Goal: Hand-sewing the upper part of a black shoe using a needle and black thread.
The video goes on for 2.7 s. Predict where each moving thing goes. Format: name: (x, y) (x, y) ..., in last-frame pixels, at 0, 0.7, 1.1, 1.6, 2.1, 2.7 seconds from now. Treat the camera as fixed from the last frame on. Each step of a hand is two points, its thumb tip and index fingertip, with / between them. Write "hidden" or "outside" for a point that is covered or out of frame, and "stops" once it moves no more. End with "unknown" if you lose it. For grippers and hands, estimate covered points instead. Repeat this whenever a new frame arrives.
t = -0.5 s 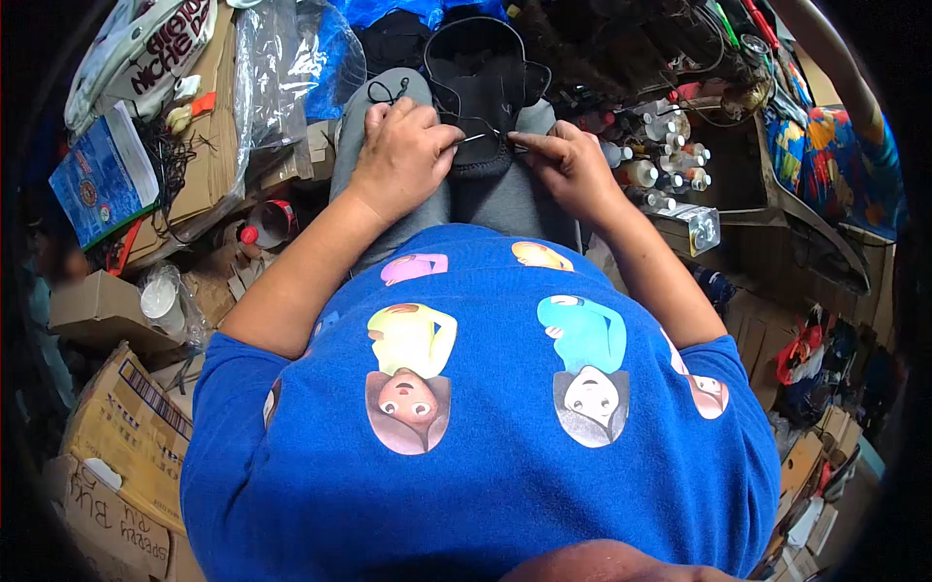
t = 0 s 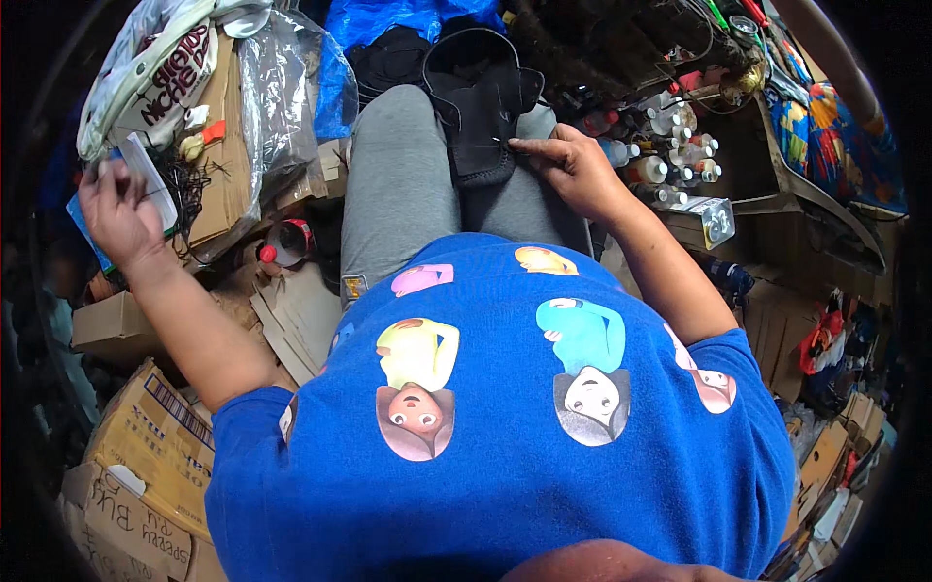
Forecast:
sewing needle with black thread: (471, 145) (472, 137) (488, 143) (488, 141) (493, 143) (502, 146)
left hand: (104, 168)/(105, 154) (447, 159)/(458, 145) (448, 152)/(469, 143) (453, 144)/(475, 136) (457, 151)/(479, 143) (489, 152)/(485, 135)
right hand: (537, 163)/(516, 144) (544, 163)/(517, 147) (540, 144)/(516, 140) (537, 153)/(510, 141) (539, 160)/(513, 143) (512, 148)/(509, 137)

